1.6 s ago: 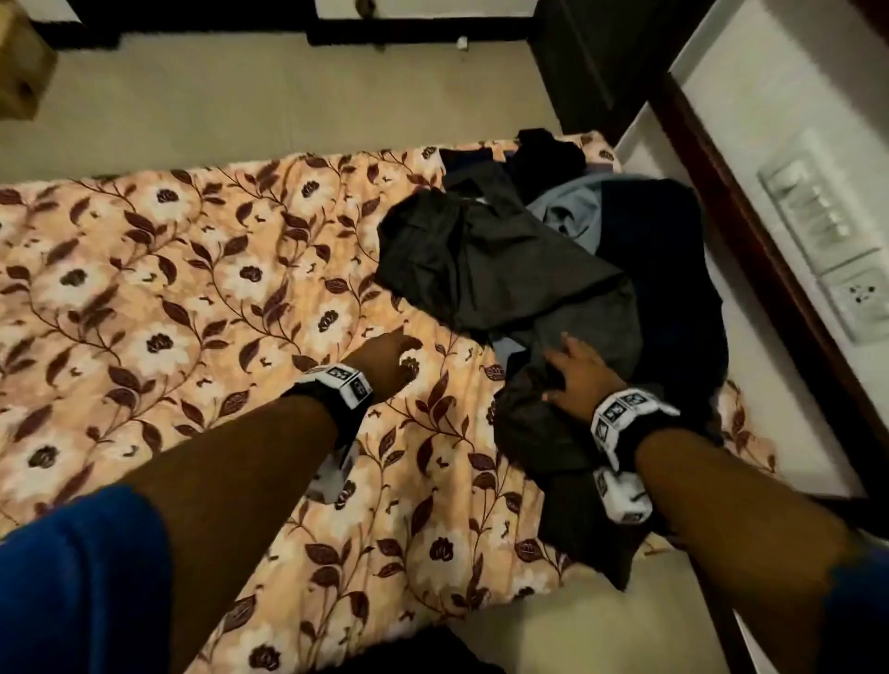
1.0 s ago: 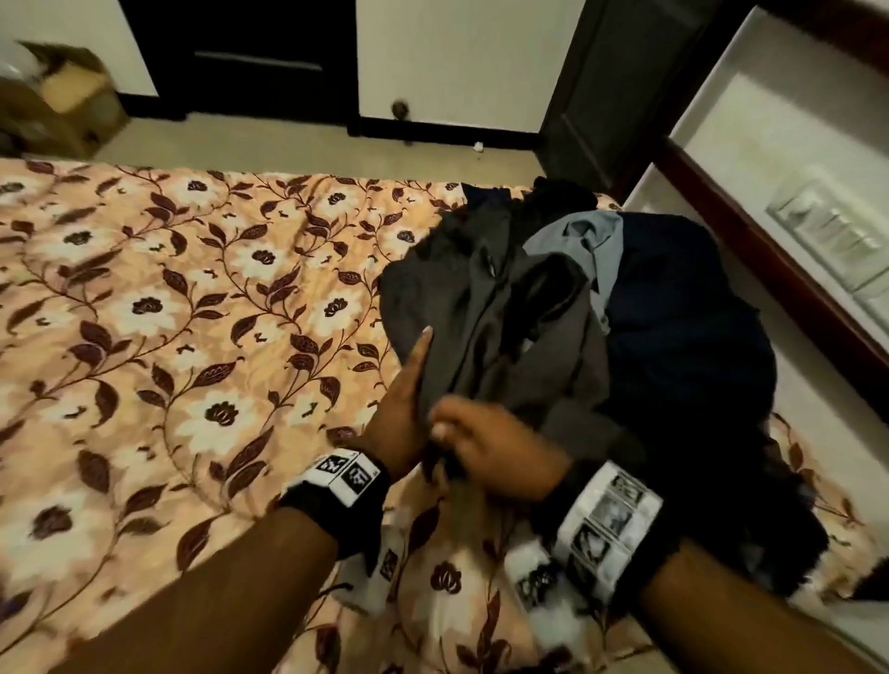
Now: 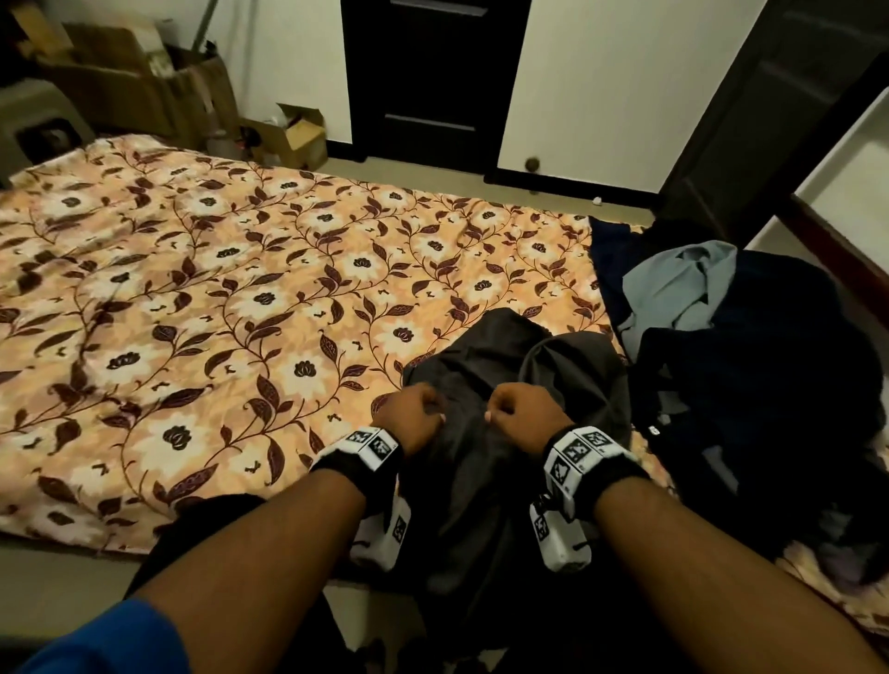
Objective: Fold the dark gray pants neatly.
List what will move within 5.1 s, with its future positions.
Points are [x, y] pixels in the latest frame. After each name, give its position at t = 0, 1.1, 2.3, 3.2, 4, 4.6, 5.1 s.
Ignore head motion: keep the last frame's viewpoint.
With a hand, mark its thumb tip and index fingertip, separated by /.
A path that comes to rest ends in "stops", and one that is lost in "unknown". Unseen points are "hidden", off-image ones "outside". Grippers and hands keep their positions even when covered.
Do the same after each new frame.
dark gray pants: [486, 445] [456, 469] [450, 504] [465, 474] [506, 481] [502, 395] outside
left hand: [438, 414]/[446, 403] [381, 480]/[375, 481] [379, 435]/[363, 446] [422, 265]/[409, 260] [525, 209]/[479, 239] [304, 290]/[308, 260] unknown
right hand: [487, 411]/[491, 414] [497, 467]/[513, 420] [531, 353]/[542, 334] [476, 257]/[480, 238] [517, 254]/[517, 206] [641, 165]/[675, 138] unknown

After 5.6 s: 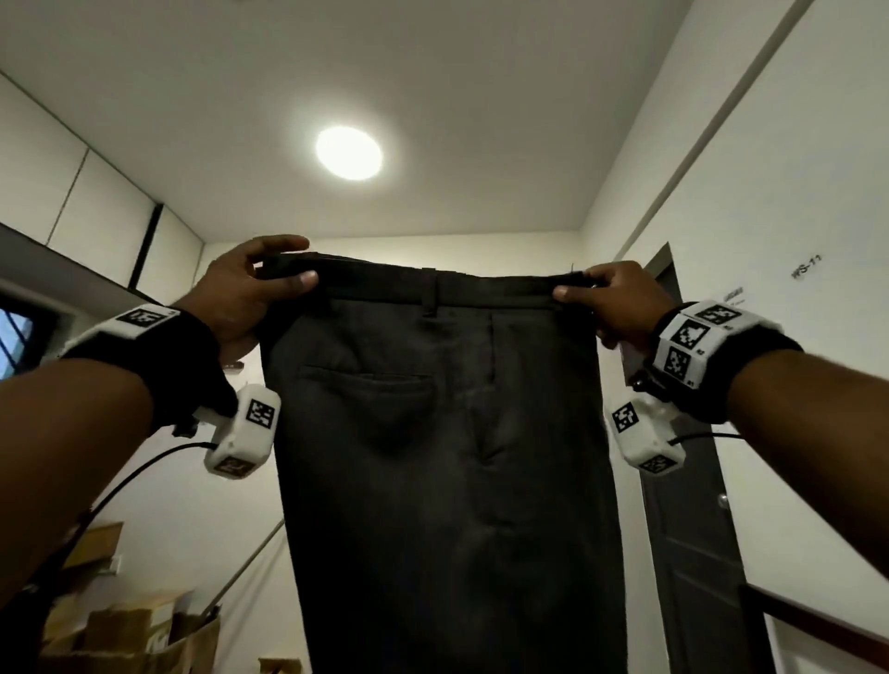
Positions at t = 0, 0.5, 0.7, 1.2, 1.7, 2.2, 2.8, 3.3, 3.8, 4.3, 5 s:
dark gray pants: [451, 479] [476, 565] outside outside outside outside outside outside outside outside outside
left hand: [310, 281]/[304, 245] [347, 352]/[338, 342] [355, 519]/[365, 518] [348, 635]/[358, 607] outside outside outside outside outside outside outside
right hand: [558, 297]/[563, 304] [601, 368]/[594, 363] [622, 577]/[614, 567] [574, 649]/[580, 644] outside outside outside outside outside outside outside

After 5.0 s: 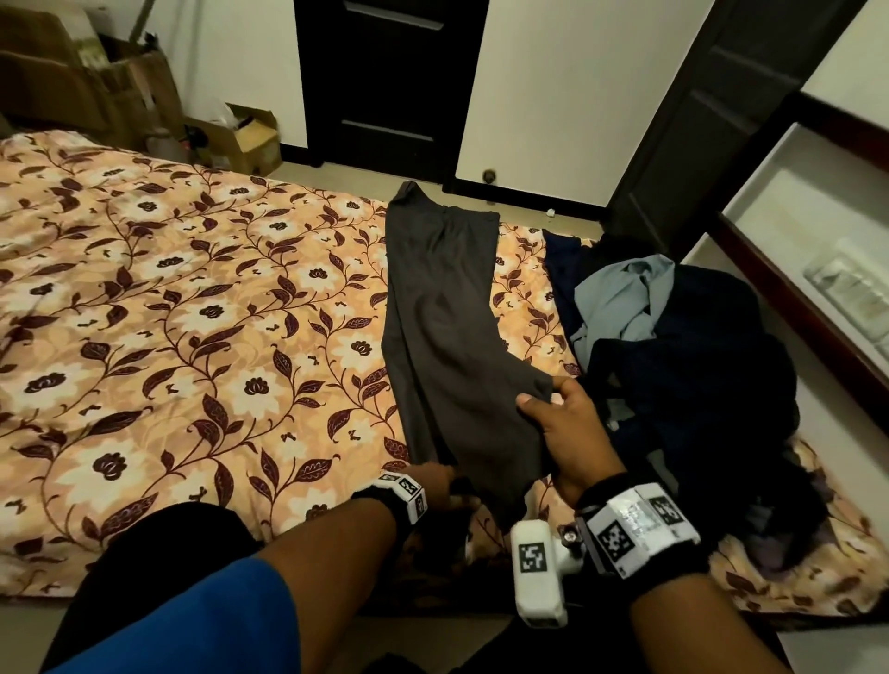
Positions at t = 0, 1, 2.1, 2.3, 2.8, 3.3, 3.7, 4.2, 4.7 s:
dark gray pants: [451, 347] [426, 365] [420, 359] [426, 354] [426, 404] [434, 321] outside [415, 482] [418, 457]
left hand: [469, 499]/[461, 482] [312, 467]/[350, 514] [368, 492]/[354, 510] [364, 491]/[353, 446] [332, 537]/[347, 522] [373, 267]/[389, 273] outside [325, 650]/[335, 659] outside/[335, 638]
right hand: [519, 399]/[525, 382] [441, 501]/[465, 466] [450, 509]/[465, 496] [482, 484]/[498, 481] [486, 562]/[469, 563] [512, 294]/[508, 291] outside outside outside

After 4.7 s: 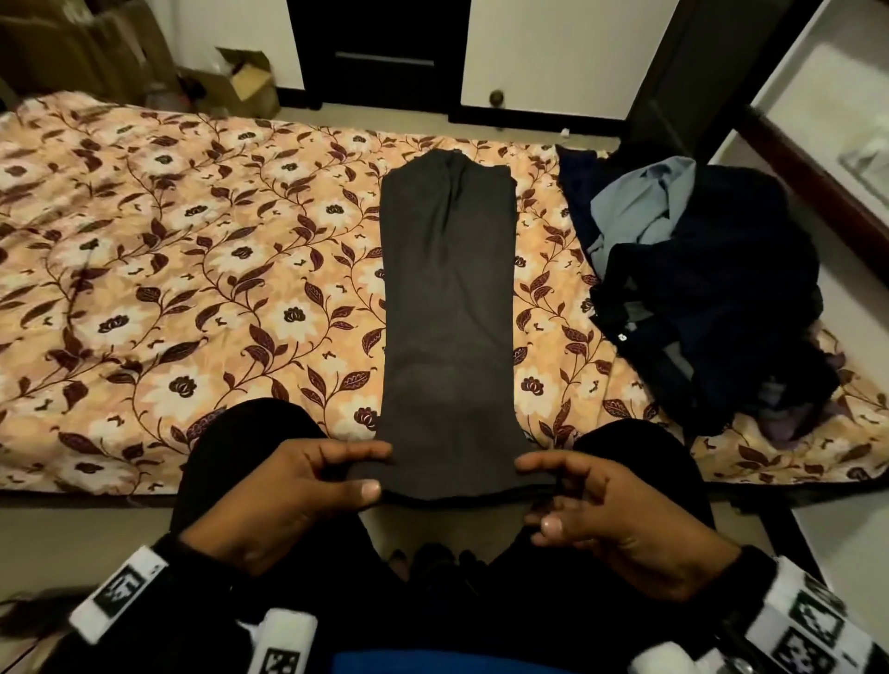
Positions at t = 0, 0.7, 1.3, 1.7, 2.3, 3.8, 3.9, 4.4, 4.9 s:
dark gray pants: [447, 327] [447, 264] [448, 267] [455, 199] [493, 100] [419, 316] stops
left hand: [383, 514]/[393, 471] [403, 287]/[372, 266] [393, 338]/[392, 347] [378, 208]/[382, 220] outside [381, 428]/[376, 443] [384, 446]/[377, 453] [423, 390]/[417, 368] [424, 356]/[404, 342]
right hand: [546, 542]/[519, 493] [489, 251]/[503, 250] [498, 356]/[502, 362] [559, 215]/[564, 219] outside [504, 405]/[511, 420] [499, 417]/[509, 426] [444, 387]/[446, 382] [468, 347]/[492, 332]

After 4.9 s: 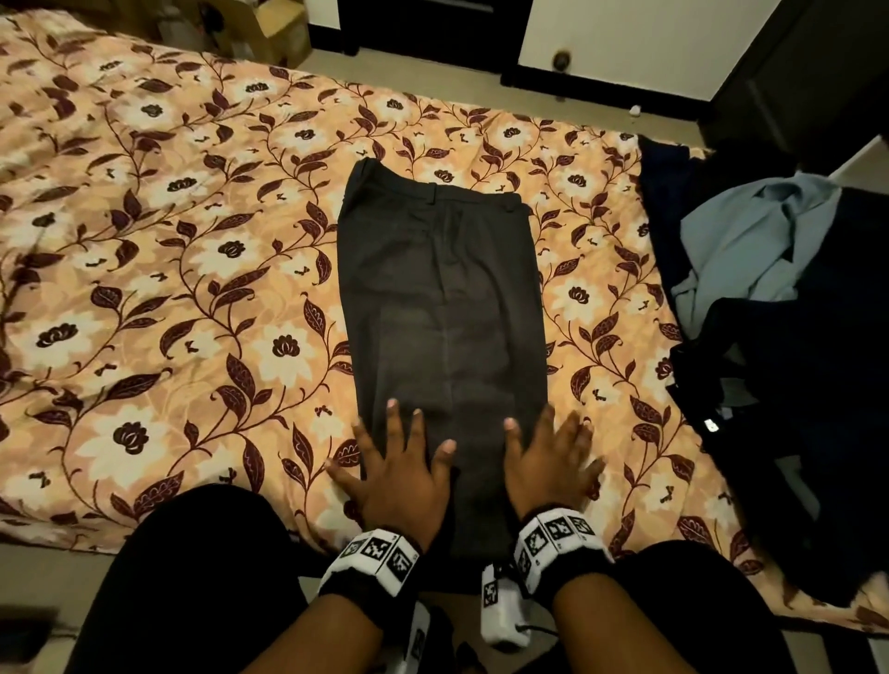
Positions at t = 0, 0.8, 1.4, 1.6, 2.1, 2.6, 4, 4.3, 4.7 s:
dark gray pants: [444, 354] [444, 354] [450, 371] [456, 392] [422, 455] [437, 336] [436, 376] stops
left hand: [447, 437]/[423, 403] [422, 361]/[402, 326] [380, 491]/[385, 502] [355, 490]/[349, 510] [248, 567]/[294, 559] [370, 215]/[352, 212] [448, 435]/[440, 397] [412, 422]/[380, 388] [435, 361]/[414, 326]
right hand: [506, 422]/[538, 397] [482, 377]/[509, 343] [540, 513]/[542, 513] [579, 534]/[593, 501] outside/[598, 633] [543, 226]/[533, 226] [473, 434]/[471, 409] [518, 417]/[548, 390] [463, 344]/[477, 313]

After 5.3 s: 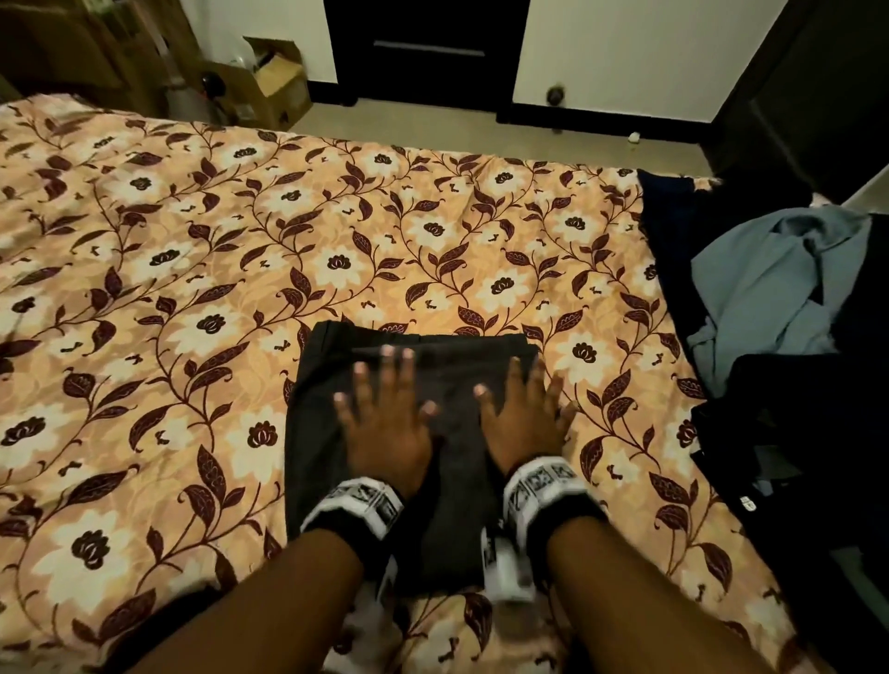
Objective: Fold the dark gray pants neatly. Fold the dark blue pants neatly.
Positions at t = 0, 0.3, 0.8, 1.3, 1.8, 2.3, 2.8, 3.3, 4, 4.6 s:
dark gray pants: [431, 452] [431, 452] [441, 451] [268, 405] outside stops
dark blue pants: [827, 431] [827, 431] [827, 431] [827, 431] [827, 431] [827, 431] [827, 431] outside [549, 463] [521, 450]
left hand: [415, 396]/[383, 362] [336, 456]/[273, 435] [354, 412]/[343, 407] [126, 437]/[96, 392] outside [84, 488]/[42, 446] [579, 413]/[554, 360] [808, 563]/[770, 466] [454, 645]/[453, 609] [346, 613]/[334, 596]
right hand: [476, 385]/[507, 359] [531, 468]/[575, 452] [500, 451]/[509, 428] [315, 358]/[293, 313] outside [174, 475]/[144, 433] [659, 429]/[667, 375] [858, 494]/[859, 472] [657, 592]/[649, 543] [396, 572]/[367, 522]

